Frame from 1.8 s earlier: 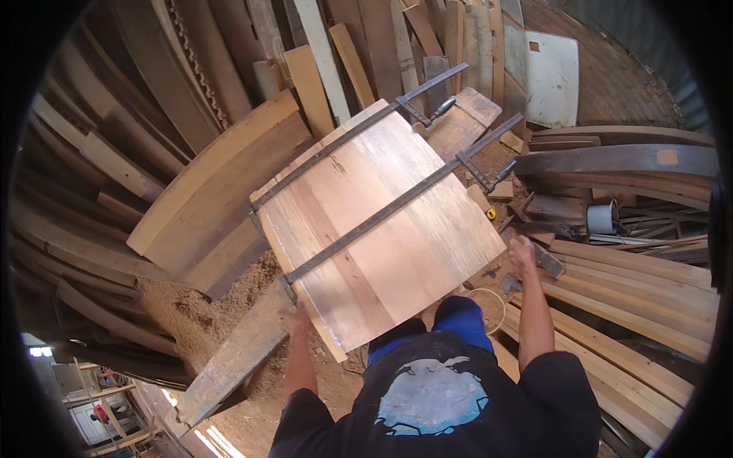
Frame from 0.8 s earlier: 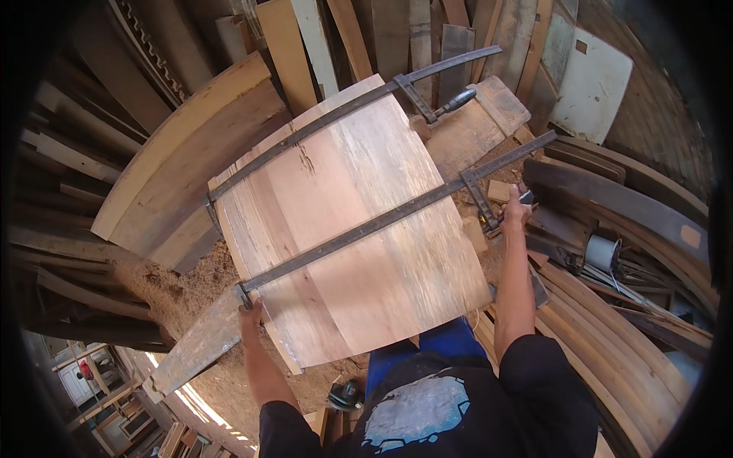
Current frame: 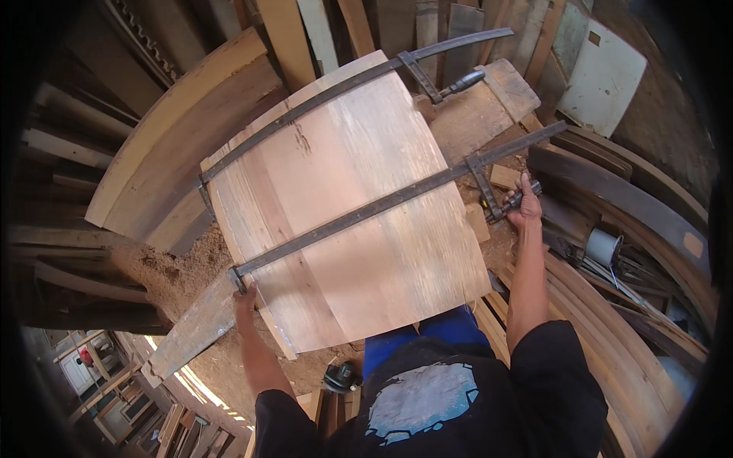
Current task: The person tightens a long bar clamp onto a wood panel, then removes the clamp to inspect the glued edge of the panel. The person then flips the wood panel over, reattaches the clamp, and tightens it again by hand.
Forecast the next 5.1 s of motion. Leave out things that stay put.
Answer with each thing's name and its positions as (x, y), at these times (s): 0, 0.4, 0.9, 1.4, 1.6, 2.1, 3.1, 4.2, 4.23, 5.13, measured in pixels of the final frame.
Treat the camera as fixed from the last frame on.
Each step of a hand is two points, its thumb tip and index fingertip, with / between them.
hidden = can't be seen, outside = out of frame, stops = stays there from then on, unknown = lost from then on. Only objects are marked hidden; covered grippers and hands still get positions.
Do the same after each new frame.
long steel bar clamp: (395, 198) (367, 209) (374, 211) (376, 214) (371, 225) (420, 213) (459, 173) (572, 105) (568, 102) (544, 92)
left hand: (255, 283)/(246, 292) (261, 274)/(248, 282) (261, 279)/(248, 289) (249, 290)/(240, 298) (236, 284)/(228, 293) (213, 241)/(207, 241) (327, 282)/(299, 284) (320, 286)/(294, 285) (320, 286)/(294, 285) (328, 283)/(299, 284)
right hand: (526, 176)/(522, 185) (532, 178)/(528, 189) (525, 193)/(544, 193) (401, 206)/(399, 194) (421, 214)/(418, 205) (460, 220)/(456, 212) (505, 218)/(509, 211) (539, 140)/(544, 146) (537, 138)/(542, 143) (535, 134)/(541, 127)

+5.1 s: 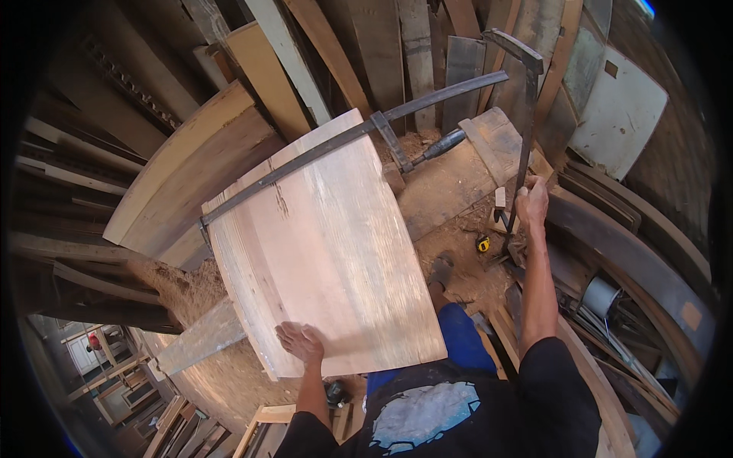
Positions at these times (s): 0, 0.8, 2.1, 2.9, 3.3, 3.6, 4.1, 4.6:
long steel bar clamp: (526, 149) (520, 125) stops
long steel bar clamp: (344, 137) (344, 137) (322, 146) stops
right hand: (518, 190)/(527, 181) (454, 145)/(450, 148) (408, 108)/(410, 113) (410, 101)/(412, 109) (412, 109)/(414, 114) (413, 103)/(413, 111) (417, 106)/(420, 111) (412, 106)/(418, 116)

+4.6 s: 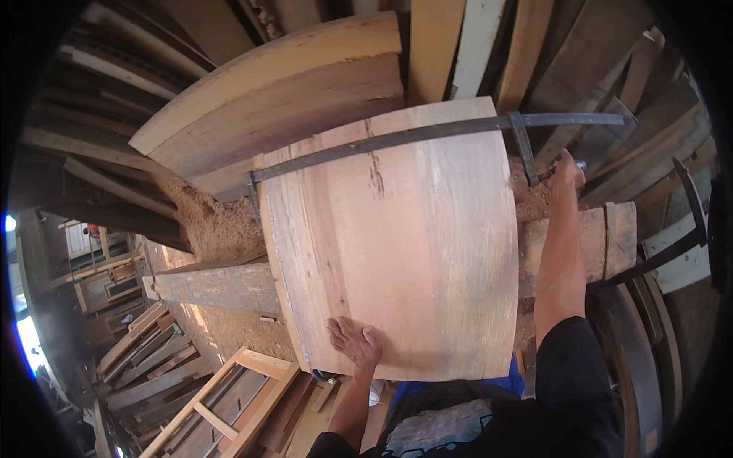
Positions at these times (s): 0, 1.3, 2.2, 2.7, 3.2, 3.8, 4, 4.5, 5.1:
long steel bar clamp: (441, 129) (444, 135) (441, 142) (446, 143) (447, 142) (444, 142) (442, 143) (429, 144) (424, 149)
left hand: (368, 329)/(340, 320) (318, 298)/(297, 289) (272, 196)/(270, 208) (268, 198)/(270, 212) (279, 196)/(274, 209) (278, 198)/(271, 211) (275, 203)/(267, 216) (270, 204)/(269, 210) (267, 218)/(267, 217)
right hand: (564, 151)/(563, 162) (563, 152)/(563, 162) (568, 154)/(564, 161) (568, 154)/(565, 164) (567, 157)/(567, 165) (571, 158)/(568, 163) (564, 158)/(574, 164) (504, 130)/(511, 121) (525, 133)/(533, 116)

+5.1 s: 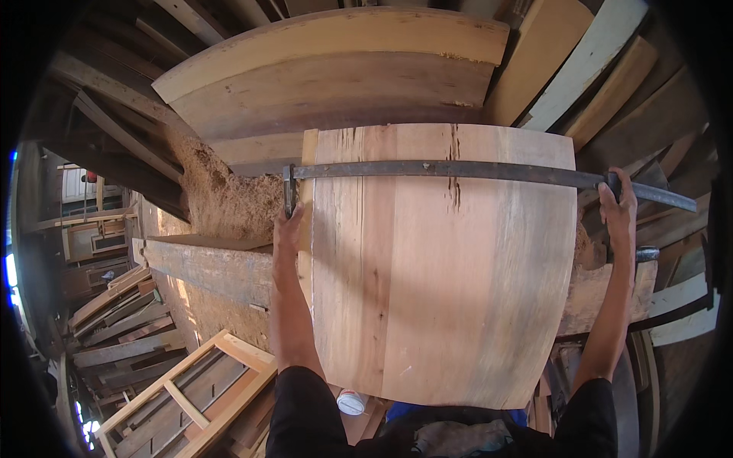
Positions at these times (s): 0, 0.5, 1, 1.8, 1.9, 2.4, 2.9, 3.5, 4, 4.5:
long steel bar clamp: (493, 171) (450, 294) (292, 305) (215, 305) (256, 268) (251, 273) (245, 273) (243, 277) (239, 278) (199, 279)
left hand: (299, 207)/(297, 205) (267, 324)/(270, 329) (260, 365)/(265, 368) (290, 395)/(294, 399) (293, 393)/(298, 396) (294, 398)/(298, 399) (280, 387)/(285, 388) (281, 384)/(284, 384) (271, 370)/(276, 367) (288, 274)/(277, 266)
right hand: (603, 184)/(610, 170) (557, 258)/(563, 236) (350, 264)/(353, 240) (232, 274)/(230, 260) (254, 277)/(255, 262) (496, 271)/(505, 259) (500, 279)/(512, 267) (502, 264)/(514, 258) (502, 266)/(510, 262) (560, 252)/(572, 248)

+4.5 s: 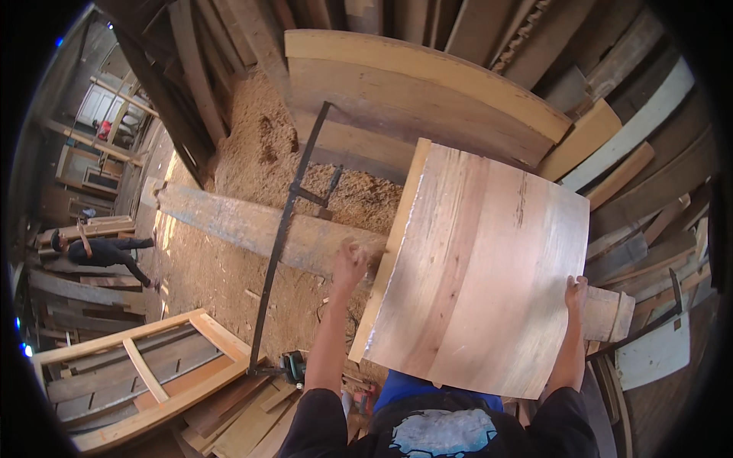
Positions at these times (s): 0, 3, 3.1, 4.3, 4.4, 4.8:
glued wood panel: (475, 266) (575, 281) (577, 285) (500, 446) (501, 446) (506, 443)
left hand: (360, 251)/(349, 242) (386, 293)/(371, 254) (387, 301)/(372, 257) (365, 413)/(365, 416) (365, 413)/(366, 416) (372, 413)/(365, 412)
right hand: (568, 276)/(576, 276) (697, 334)/(696, 318) (696, 337)/(695, 320) outside/(607, 433) outside/(608, 433) (599, 454)/(618, 428)

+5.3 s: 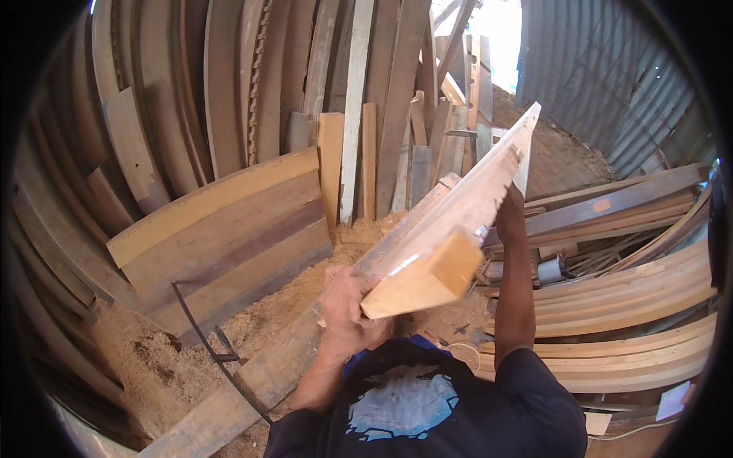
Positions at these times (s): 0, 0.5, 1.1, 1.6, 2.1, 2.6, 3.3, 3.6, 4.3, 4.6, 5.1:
glued wood panel: (447, 229) (388, 197) (470, 213) (482, 236) (446, 250) (465, 239) (381, 235) (351, 174) (394, 252) (420, 278) (455, 283)
left hand: (394, 296)/(377, 281) (285, 295)/(281, 287) (349, 360)/(293, 340) (376, 352)/(336, 335) (378, 333)/(320, 320) (398, 349)/(347, 324) (299, 339)/(292, 331) (281, 298)/(286, 301) (287, 269)/(297, 267) (301, 298)/(318, 295) (331, 344)/(357, 332)
right hand: (497, 182)/(497, 165) (531, 126)/(530, 121) (528, 135)/(519, 126) (542, 145)/(534, 139) (540, 136)/(523, 128) (536, 141)/(525, 135) (485, 159)/(480, 149) (476, 134)/(463, 133) (450, 176)/(455, 178) (472, 206)/(479, 210) (508, 237)/(506, 227)

